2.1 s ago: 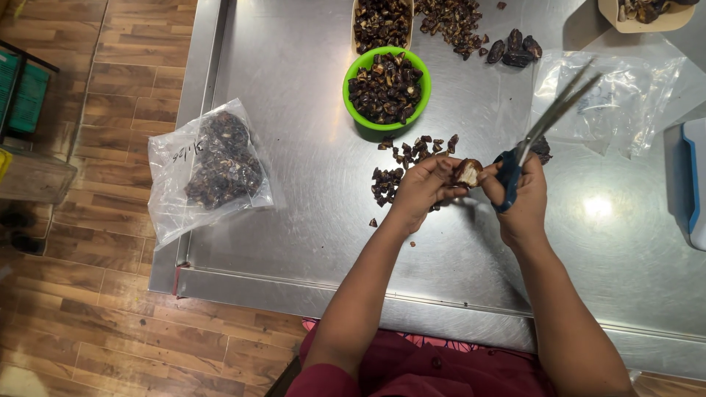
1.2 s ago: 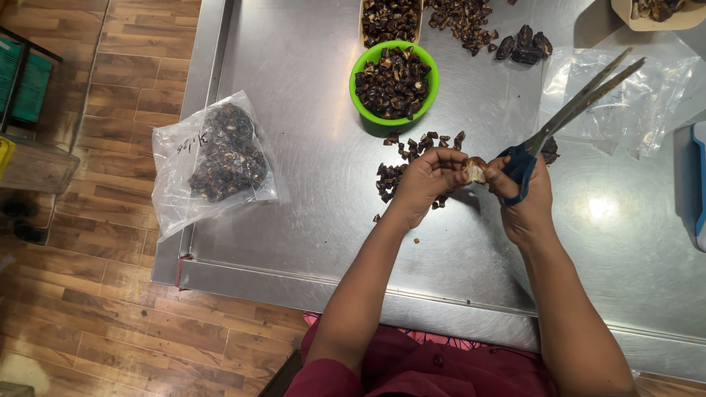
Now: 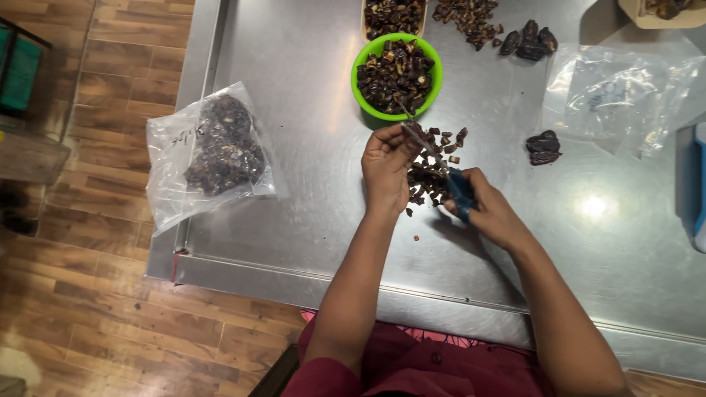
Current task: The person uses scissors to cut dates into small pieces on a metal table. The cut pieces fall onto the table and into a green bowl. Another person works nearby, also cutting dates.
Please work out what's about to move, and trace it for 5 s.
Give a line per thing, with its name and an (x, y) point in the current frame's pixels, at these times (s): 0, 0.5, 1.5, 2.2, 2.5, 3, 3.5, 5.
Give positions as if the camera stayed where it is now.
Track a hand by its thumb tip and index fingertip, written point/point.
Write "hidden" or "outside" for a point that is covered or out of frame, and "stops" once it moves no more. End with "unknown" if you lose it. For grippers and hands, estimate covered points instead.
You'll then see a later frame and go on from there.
blue-handled scissors: (443, 169) (451, 170) (444, 172) (467, 164) (466, 159) (456, 161) stops
split brown date: (413, 132) (423, 138) (414, 127) (419, 130) (423, 123) (429, 126) (436, 130) (430, 130)
left hand: (415, 136)/(403, 127) (428, 147)/(413, 135) (405, 127)/(403, 125) (406, 130)/(414, 122) (414, 132)/(414, 116) (423, 140)/(418, 124) (428, 137)/(425, 127) (424, 135)/(419, 122)
right hand: (445, 206)/(456, 184) (446, 204)/(466, 191) (443, 198)/(451, 207) (451, 198)/(467, 195) (456, 198)/(474, 183) (449, 200)/(472, 183) (455, 193)/(462, 190) (450, 197)/(467, 187)

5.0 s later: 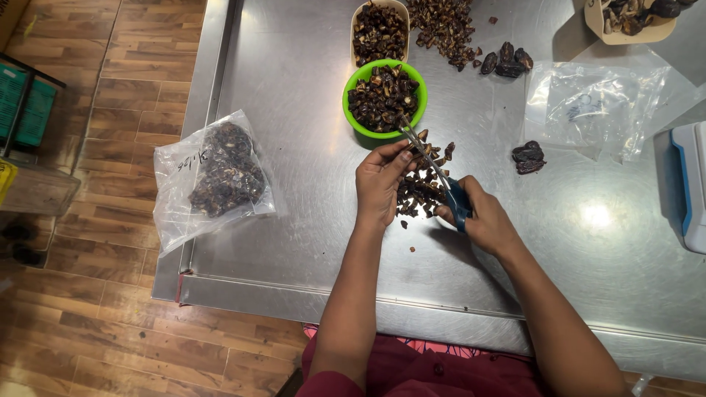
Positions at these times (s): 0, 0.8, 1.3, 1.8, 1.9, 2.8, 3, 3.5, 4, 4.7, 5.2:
blue-handled scissors: (442, 179) (436, 178) (442, 183) (439, 182) (439, 182) (440, 178) (439, 177) (438, 177) (435, 181) (432, 177) (422, 186)
split brown date: (415, 148) (408, 152) (407, 151) (405, 145) (406, 145) (408, 144) (406, 145) (409, 147) (398, 141) (406, 156) (403, 154)
left hand: (409, 152)/(404, 140) (409, 154)/(405, 151) (407, 152)/(401, 146) (398, 149)/(396, 142) (397, 148)/(395, 141) (403, 150)/(399, 142) (399, 148)/(395, 142) (406, 153)/(403, 151) (402, 152)/(393, 125) (403, 152)/(407, 153) (405, 155)/(407, 144)
right hand: (437, 209)/(453, 200) (438, 208)/(452, 204) (443, 209)/(457, 213) (444, 209)/(454, 210) (446, 209)/(454, 210) (439, 210)/(455, 199) (439, 209)/(454, 199) (439, 209)/(453, 203) (441, 209)/(457, 215) (445, 204)/(443, 218) (439, 210)/(435, 222)

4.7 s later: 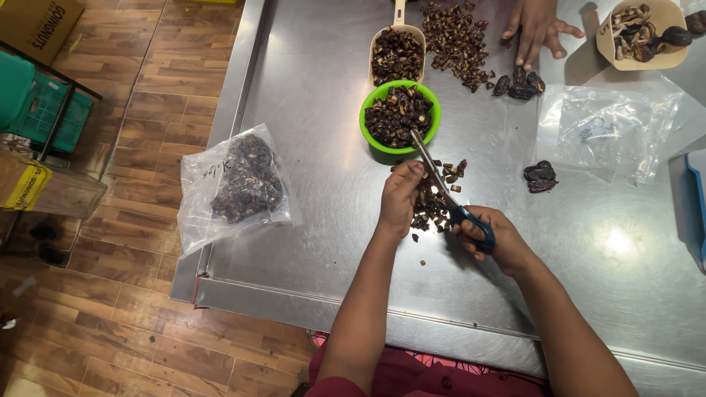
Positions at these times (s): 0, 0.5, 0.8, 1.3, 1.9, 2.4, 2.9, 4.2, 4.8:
blue-handled scissors: (446, 193) (437, 201) (443, 204) (568, 149) (551, 163) (563, 152) (543, 163) (541, 157) (596, 159)
clump of dark dates: (539, 176) (539, 176) (539, 176) (539, 176) (536, 181) (535, 182) (497, 197) (498, 191) (548, 171)
dark brown date: hidden hidden hidden hidden hidden hidden hidden (475, 188) (459, 195)
left hand: (418, 168)/(423, 169) (420, 171)/(423, 161) (405, 162)/(411, 151) (414, 167)/(420, 156) (417, 171)/(422, 160) (451, 186)/(454, 171) (491, 219)/(486, 183) (461, 189)/(471, 195) (464, 195)/(466, 181)
right hand: (458, 220)/(456, 233) (452, 225)/(449, 237) (449, 232)/(453, 235) (528, 176)/(578, 168) (536, 180)/(569, 176) (541, 185)/(574, 176) (507, 199)/(530, 183) (493, 195)/(510, 182) (554, 174)/(578, 174)

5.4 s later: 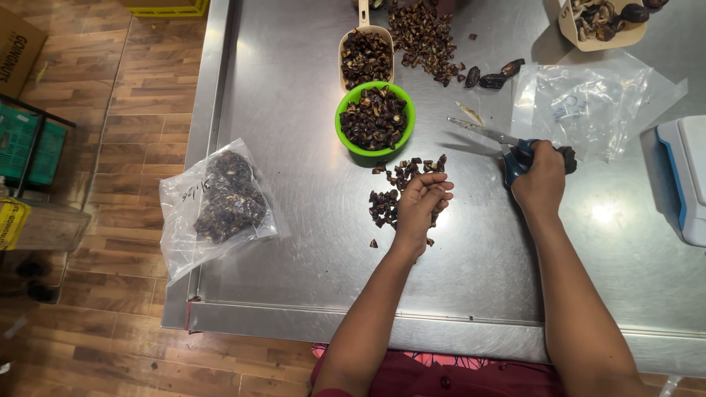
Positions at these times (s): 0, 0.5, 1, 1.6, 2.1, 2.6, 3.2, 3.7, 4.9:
blue-handled scissors: (511, 142) (471, 179) (490, 156) (491, 157) (472, 160) (424, 187) (430, 189) (430, 192) (417, 205)
dark brown date: (437, 192) (444, 188) (450, 185) (450, 190) (441, 181) (393, 167) (398, 160) (400, 163) (385, 167)
left hand: (441, 189)/(443, 178) (452, 190)/(447, 177) (453, 192)/(447, 174) (454, 194)/(451, 178) (438, 182)/(438, 165) (400, 168)/(394, 161) (400, 164)/(394, 155) (400, 168)/(394, 164) (383, 167)/(390, 155)
right hand: (511, 159)/(529, 151) (451, 203)/(466, 183) (456, 188)/(468, 185) (455, 187)/(461, 186) (450, 181)/(456, 187) (421, 220)/(440, 208) (426, 218)/(443, 207) (429, 221)/(447, 212) (418, 226)/(429, 233)

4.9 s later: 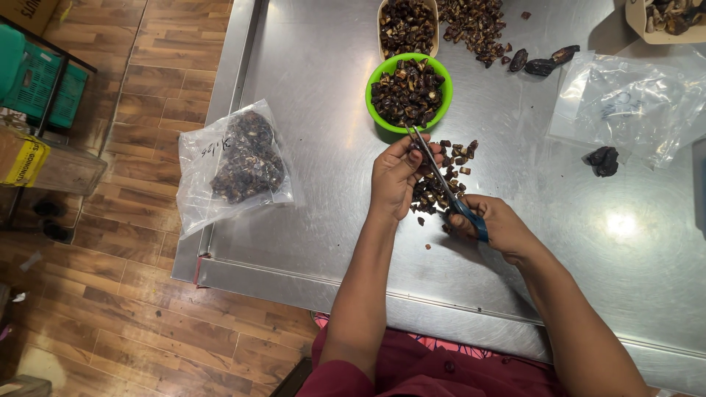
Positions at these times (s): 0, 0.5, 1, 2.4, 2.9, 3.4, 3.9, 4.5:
blue-handled scissors: (448, 193) (445, 189) (440, 190) (460, 177) (461, 186) (470, 186) (485, 175) (476, 178)
dark brown date: (420, 149) (422, 146) (415, 152) (427, 149) (431, 160) (430, 162) (448, 157) (443, 158)
left hand: (419, 149)/(426, 137) (419, 149)/(426, 138) (408, 145)/(421, 137) (422, 144)/(422, 147) (421, 151)/(426, 153) (423, 153)/(426, 157) (448, 163)/(450, 157) (438, 163)/(443, 154)
right hand: (446, 215)/(457, 224) (457, 211)/(456, 227) (441, 215)/(453, 225) (456, 208)/(474, 201) (468, 209)/(473, 218) (479, 205)/(487, 216) (480, 200)/(492, 202) (469, 201)/(486, 203)

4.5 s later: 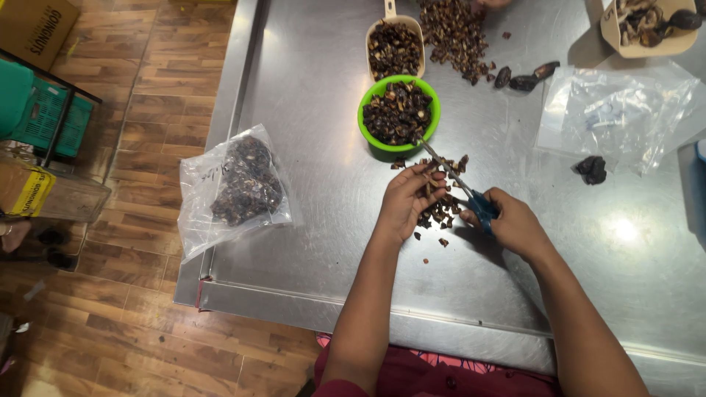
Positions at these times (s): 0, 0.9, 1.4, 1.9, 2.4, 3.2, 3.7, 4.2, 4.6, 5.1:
blue-handled scissors: (466, 190) (463, 189) (450, 191) (451, 194) (453, 195) (449, 189) (451, 194) (451, 193) (454, 191) (495, 175)
dark brown date: (432, 172) (430, 167) (423, 171) (430, 171) (426, 167) (425, 170) (427, 169) (420, 164) (430, 174) (456, 185)
left hand: (427, 177)/(432, 168) (428, 170)/(426, 164) (424, 170)/(423, 166) (428, 170)/(426, 167) (422, 166)/(422, 160) (428, 170)/(423, 168) (424, 169)/(424, 163) (417, 166)/(417, 149) (429, 161)/(438, 182) (467, 199)/(461, 174)
right hand: (460, 213)/(477, 214) (457, 216)/(476, 215) (450, 219)/(465, 221) (446, 219)/(461, 223) (449, 217)/(463, 224) (453, 220)/(465, 215) (454, 220)/(467, 228) (467, 210)/(460, 233) (473, 208)/(458, 230) (457, 210)/(480, 192)

